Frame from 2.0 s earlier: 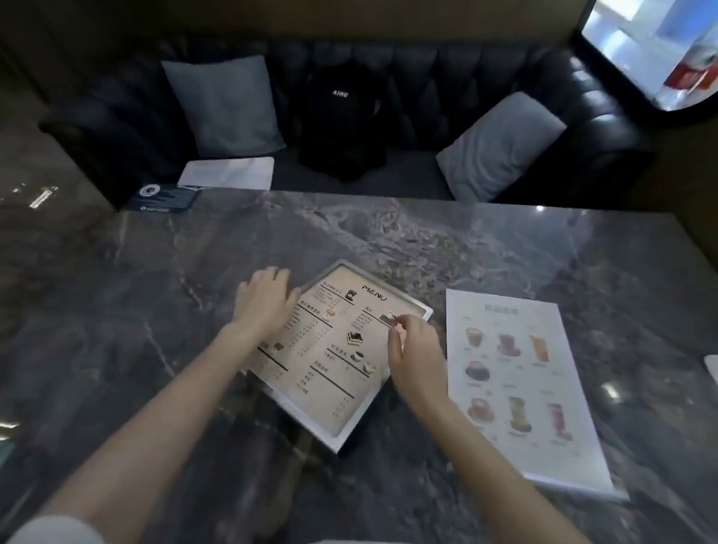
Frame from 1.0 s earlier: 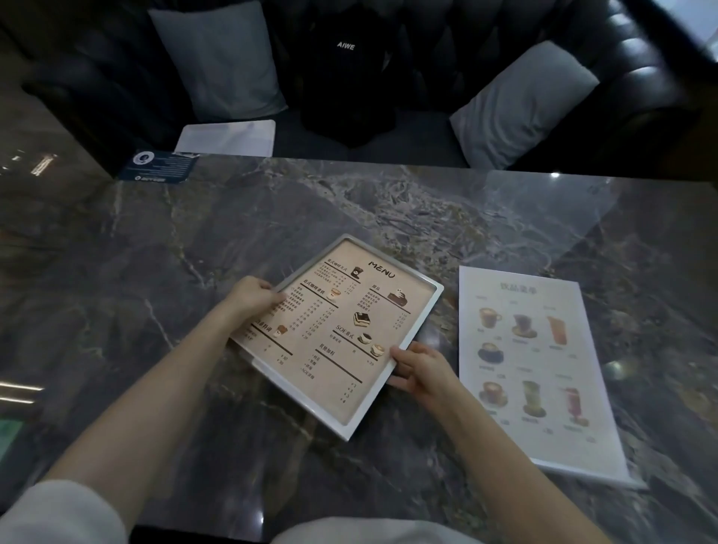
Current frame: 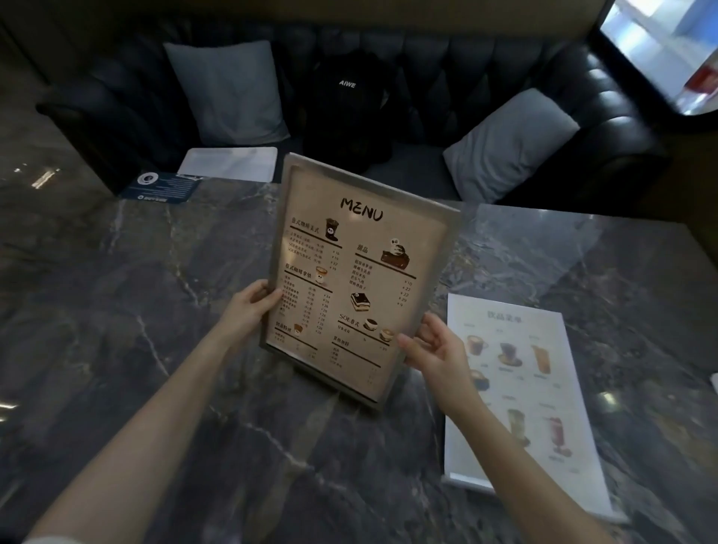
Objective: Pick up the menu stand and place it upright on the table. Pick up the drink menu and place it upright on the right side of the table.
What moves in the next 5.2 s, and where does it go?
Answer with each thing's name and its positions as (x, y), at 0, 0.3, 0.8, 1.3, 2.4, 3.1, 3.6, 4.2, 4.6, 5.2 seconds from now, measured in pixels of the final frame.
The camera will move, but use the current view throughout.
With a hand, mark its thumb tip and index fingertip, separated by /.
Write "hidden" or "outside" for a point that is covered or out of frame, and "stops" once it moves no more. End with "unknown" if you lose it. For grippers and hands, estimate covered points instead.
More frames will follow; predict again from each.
brown framed menu stand: (350, 280) (340, 294) (335, 302) stops
white drink menu stand: (516, 393) (516, 393) (516, 393) (516, 393) (525, 386) outside outside outside outside outside
left hand: (284, 291)/(288, 291) (274, 307)/(279, 299) (269, 310)/(274, 300) (355, 353)/(341, 319) (505, 417)/(464, 394) outside/(678, 319) outside outside outside outside
right hand: (398, 337)/(399, 310) (389, 358)/(388, 334) (385, 363)/(383, 342) (459, 381)/(455, 363) (591, 475)/(591, 456) outside outside outside outside outside

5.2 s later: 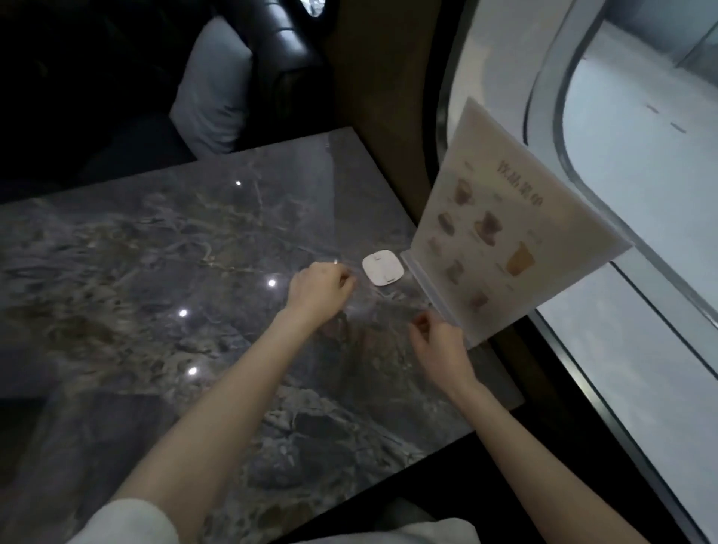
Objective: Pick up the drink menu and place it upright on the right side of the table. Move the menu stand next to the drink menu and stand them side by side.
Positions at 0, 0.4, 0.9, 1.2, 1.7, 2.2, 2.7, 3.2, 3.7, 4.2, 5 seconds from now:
brown framed menu stand: outside outside outside outside outside outside outside (68, 233) (290, 156) (354, 136) (369, 141)
left hand: (351, 274)/(344, 277) (168, 308)/(163, 293) outside outside outside outside outside outside/(11, 226) (212, 125)/(236, 150) (296, 107)/(313, 123) (328, 112)/(340, 129)
right hand: (410, 323)/(415, 326) (220, 310)/(226, 290) outside outside outside outside outside (148, 287)/(136, 265) (338, 215)/(335, 197) (378, 191)/(377, 179) (376, 200)/(377, 185)

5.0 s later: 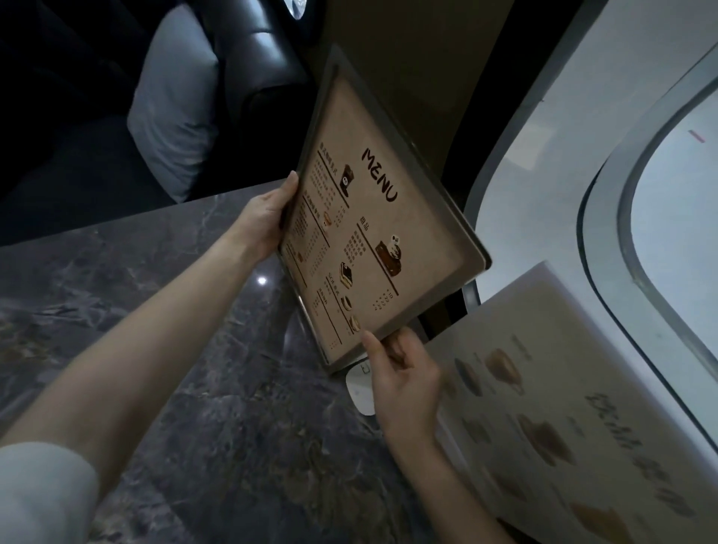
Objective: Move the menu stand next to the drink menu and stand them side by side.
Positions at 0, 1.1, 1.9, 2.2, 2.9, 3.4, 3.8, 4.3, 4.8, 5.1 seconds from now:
brown framed menu stand: (355, 233) (360, 254) (357, 260) (356, 252) (359, 240) (376, 229) (393, 228) (404, 227) (412, 235) (415, 252)
left hand: (299, 177)/(319, 193) (336, 260)/(330, 278) (334, 306)/(333, 294) (317, 300)/(341, 304) (328, 301)/(343, 305) (342, 288)/(348, 294) (353, 287)/(361, 293) (362, 287)/(366, 290) (367, 314)/(380, 324) (396, 379)/(404, 366)
right hand: (362, 339)/(363, 330) (380, 335)/(385, 333) (446, 195)/(458, 123) (419, 208)/(422, 212) (422, 204)/(443, 227) (455, 183)/(480, 206) (477, 183)/(498, 209) (488, 183)/(508, 206) (501, 203)/(504, 228) (586, 264)/(552, 252)

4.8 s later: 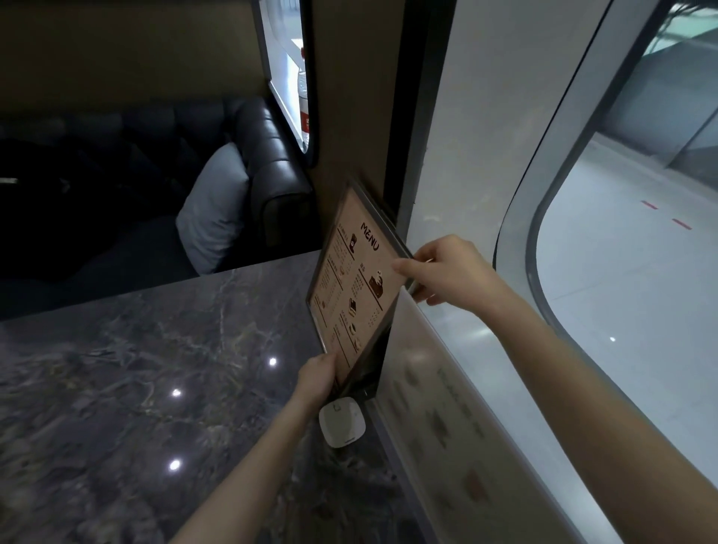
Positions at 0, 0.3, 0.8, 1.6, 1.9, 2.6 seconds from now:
white drink menu stand: (447, 432) (447, 432) (441, 423) (445, 428) (431, 417) (434, 409)
left hand: (335, 353)/(346, 364) (349, 400)/(360, 393) (410, 486)/(394, 438) (394, 501)/(381, 446) (378, 483)/(366, 434) (378, 471)/(367, 431)
right hand: (391, 258)/(401, 274) (415, 283)/(418, 285) (425, 348)/(432, 323) (456, 339)/(449, 336) (448, 330)/(442, 329) (453, 321)/(447, 323)

